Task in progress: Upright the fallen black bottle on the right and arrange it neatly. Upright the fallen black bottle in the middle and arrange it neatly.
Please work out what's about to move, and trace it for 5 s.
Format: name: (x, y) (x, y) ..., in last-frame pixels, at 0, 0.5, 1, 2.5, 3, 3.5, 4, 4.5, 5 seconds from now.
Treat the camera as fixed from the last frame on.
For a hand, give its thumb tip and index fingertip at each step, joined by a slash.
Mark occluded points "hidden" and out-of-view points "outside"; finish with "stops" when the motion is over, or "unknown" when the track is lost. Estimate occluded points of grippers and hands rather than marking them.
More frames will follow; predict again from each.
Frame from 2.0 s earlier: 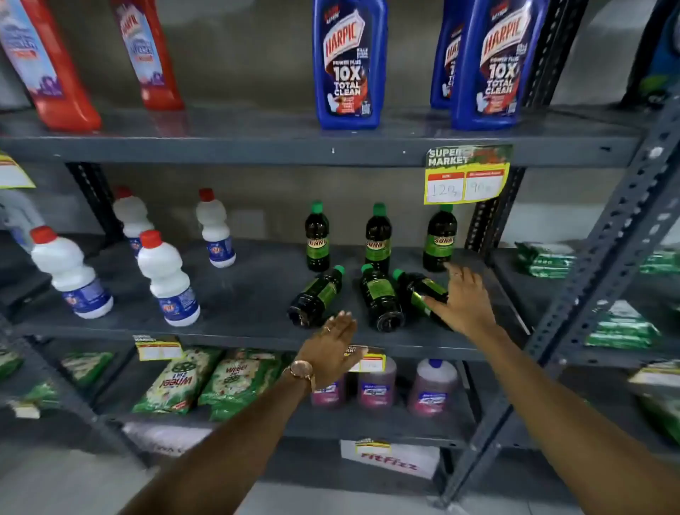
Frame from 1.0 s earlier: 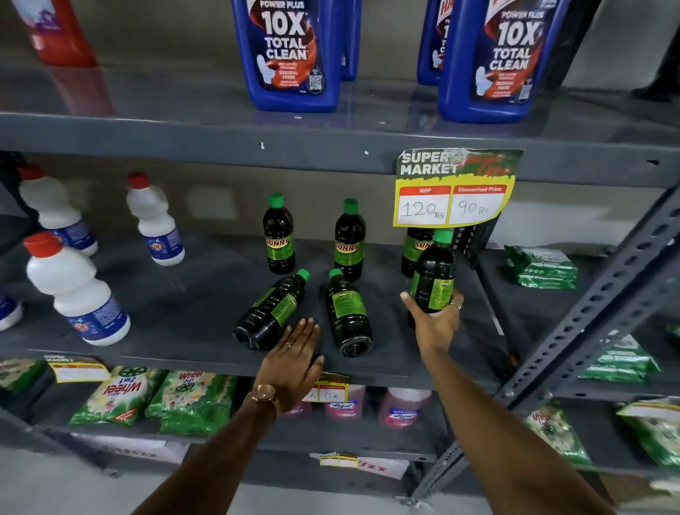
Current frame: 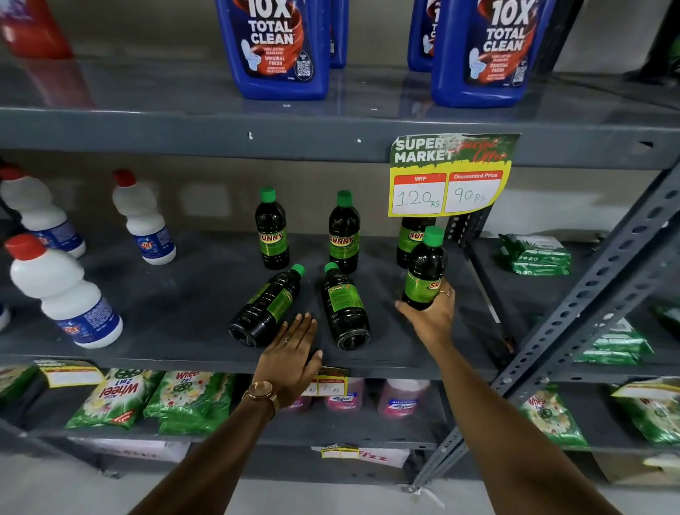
black bottle with green cap: (424, 272) (421, 273) (422, 272) (438, 318) stops
black bottle with green cap: (344, 307) (344, 307) (344, 307) (337, 294) (347, 282) (352, 282) (349, 283) (345, 282) (346, 315)
left hand: (319, 350)/(312, 316) (320, 349)/(312, 317) (320, 349)/(312, 318) (215, 308)/(214, 287) (213, 314)/(216, 291) (214, 314)/(216, 290) (214, 316)/(217, 291) (220, 314)/(216, 291) (220, 315)/(217, 291)
right hand: (397, 303)/(427, 280) (394, 304)/(430, 281) (394, 304)/(421, 291) (314, 307)/(358, 296) (320, 288)/(353, 286) (328, 301)/(364, 280) (326, 315)/(357, 287) (314, 316)/(349, 299) (313, 340)/(357, 330)

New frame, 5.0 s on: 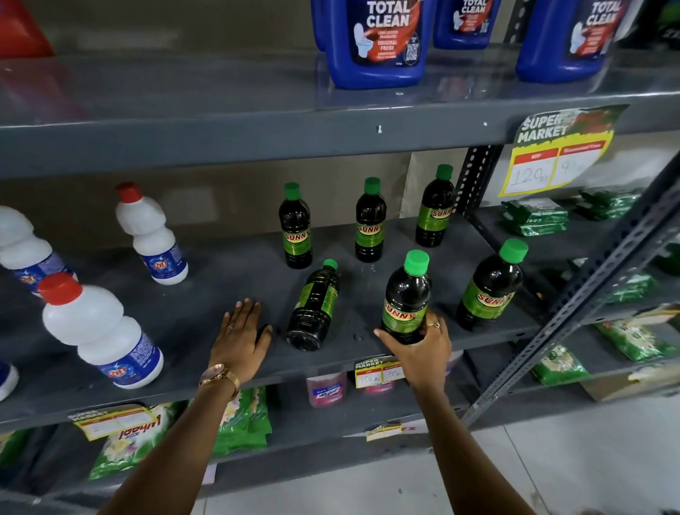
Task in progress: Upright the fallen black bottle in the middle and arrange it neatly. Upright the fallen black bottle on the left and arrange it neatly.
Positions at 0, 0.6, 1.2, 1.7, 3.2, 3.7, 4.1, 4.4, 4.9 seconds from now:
black bottle with green cap: (314, 306) (314, 306) (314, 279) (308, 275) (312, 311) (310, 312) (308, 322) stops
left hand: (266, 325)/(255, 300) (264, 324)/(256, 300) (256, 329)/(252, 302) (258, 329)/(252, 301) (262, 332)/(260, 308) (339, 344)/(306, 331) (338, 359)/(307, 342) (342, 358)/(275, 330) (423, 336)/(393, 306)
right hand: (377, 331)/(412, 314) (326, 334)/(341, 327) (289, 297)/(321, 282) (296, 306)/(322, 268) (296, 357)/(316, 324) (379, 341)/(434, 312) (382, 344)/(408, 317) (398, 344)/(428, 310) (465, 328)/(486, 303)

